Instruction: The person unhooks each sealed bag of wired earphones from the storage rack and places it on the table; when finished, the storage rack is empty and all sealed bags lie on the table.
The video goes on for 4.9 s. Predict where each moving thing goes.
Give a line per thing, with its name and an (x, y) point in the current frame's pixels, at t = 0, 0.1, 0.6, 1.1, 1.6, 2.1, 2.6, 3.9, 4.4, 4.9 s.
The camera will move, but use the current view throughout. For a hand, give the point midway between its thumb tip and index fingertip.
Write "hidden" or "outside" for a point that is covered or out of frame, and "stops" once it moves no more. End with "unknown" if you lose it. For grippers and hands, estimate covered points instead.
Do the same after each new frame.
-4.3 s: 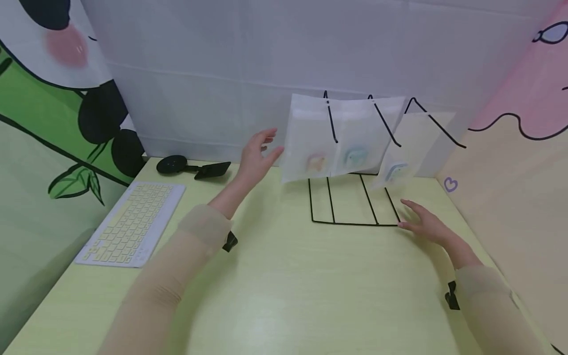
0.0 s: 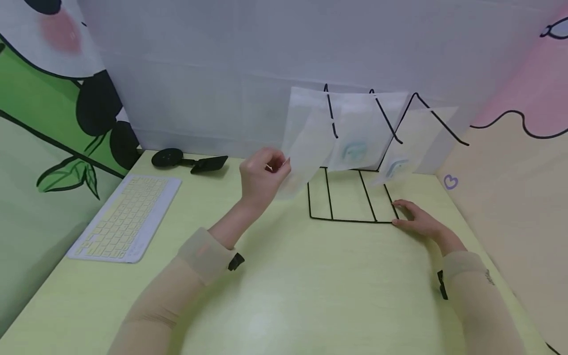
white sealed bag with pink earphones: (306, 155) (306, 156) (301, 164) (299, 167) (287, 167) (255, 183) (231, 201) (205, 221) (203, 219) (203, 216)
left hand: (278, 161) (277, 162) (270, 170) (268, 174) (251, 178) (228, 186) (203, 193) (179, 208) stops

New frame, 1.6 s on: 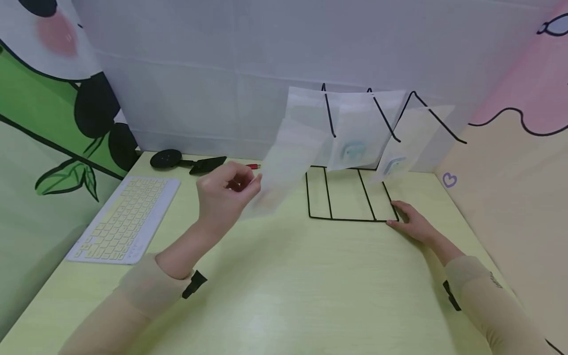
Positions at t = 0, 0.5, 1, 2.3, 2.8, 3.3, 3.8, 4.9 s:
white sealed bag with pink earphones: (283, 168) (251, 184) (226, 199) (203, 222) (200, 219) (200, 216) (189, 211) (189, 211)
left hand: (249, 179) (226, 187) (201, 194) (178, 209) (177, 212) (180, 212) (177, 208) (248, 134)

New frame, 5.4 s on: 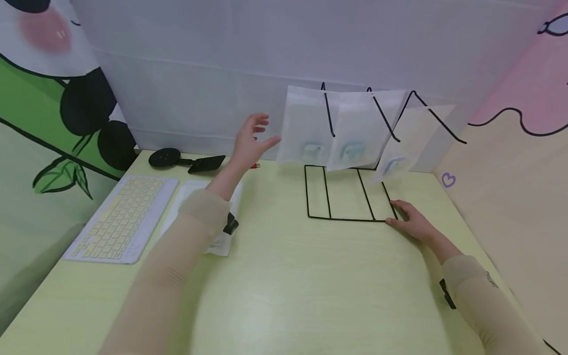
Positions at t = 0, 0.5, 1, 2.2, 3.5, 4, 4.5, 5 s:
white sealed bag with blue earphones: (307, 126) (307, 126) (309, 128) (310, 130) (305, 133) (305, 136) (304, 140) (304, 144)
left hand: (267, 127) (276, 128) (283, 135) (285, 137) (280, 139) (280, 144) (279, 148) (277, 153)

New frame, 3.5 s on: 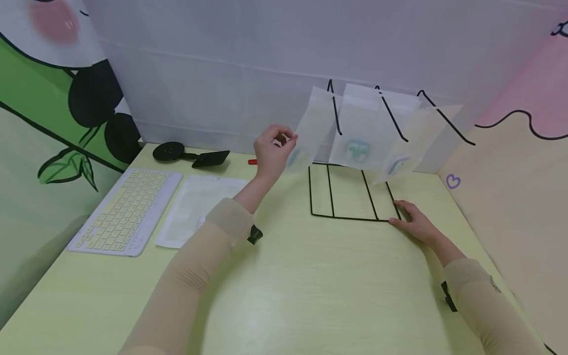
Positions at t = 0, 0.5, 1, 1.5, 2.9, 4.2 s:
white sealed bag with blue earphones: (311, 130) (311, 134) (310, 137) (310, 142) (304, 153) (291, 192)
left hand: (286, 136) (286, 141) (285, 145) (283, 150) (275, 156) (261, 173)

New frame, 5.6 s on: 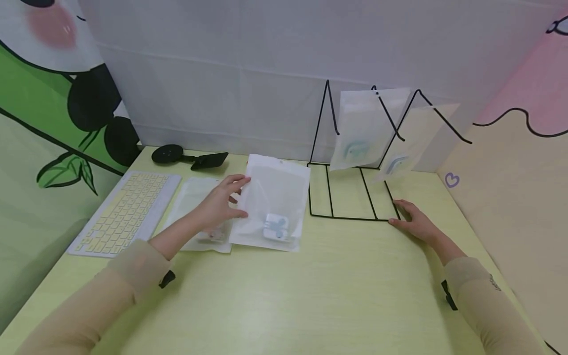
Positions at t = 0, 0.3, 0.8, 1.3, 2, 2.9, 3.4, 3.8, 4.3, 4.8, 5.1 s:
white sealed bag with blue earphones: (272, 202) (273, 208) (272, 214) (290, 230) stops
left hand: (242, 196) (241, 204) (242, 211) (244, 210) (299, 172) (334, 144) (339, 146) (336, 145) (331, 143) (329, 144) (324, 145)

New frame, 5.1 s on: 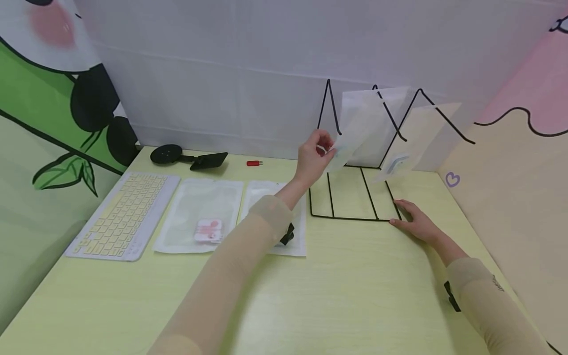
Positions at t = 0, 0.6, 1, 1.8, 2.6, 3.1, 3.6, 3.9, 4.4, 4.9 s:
white sealed bag with green earphones: (360, 132) (359, 133) (359, 133) (359, 137) (360, 142) (361, 145) (361, 150) (359, 157) (357, 161) (357, 163)
left hand: (325, 145) (326, 150) (327, 151) (322, 153) (322, 158) (321, 161) (320, 164) (323, 164) stops

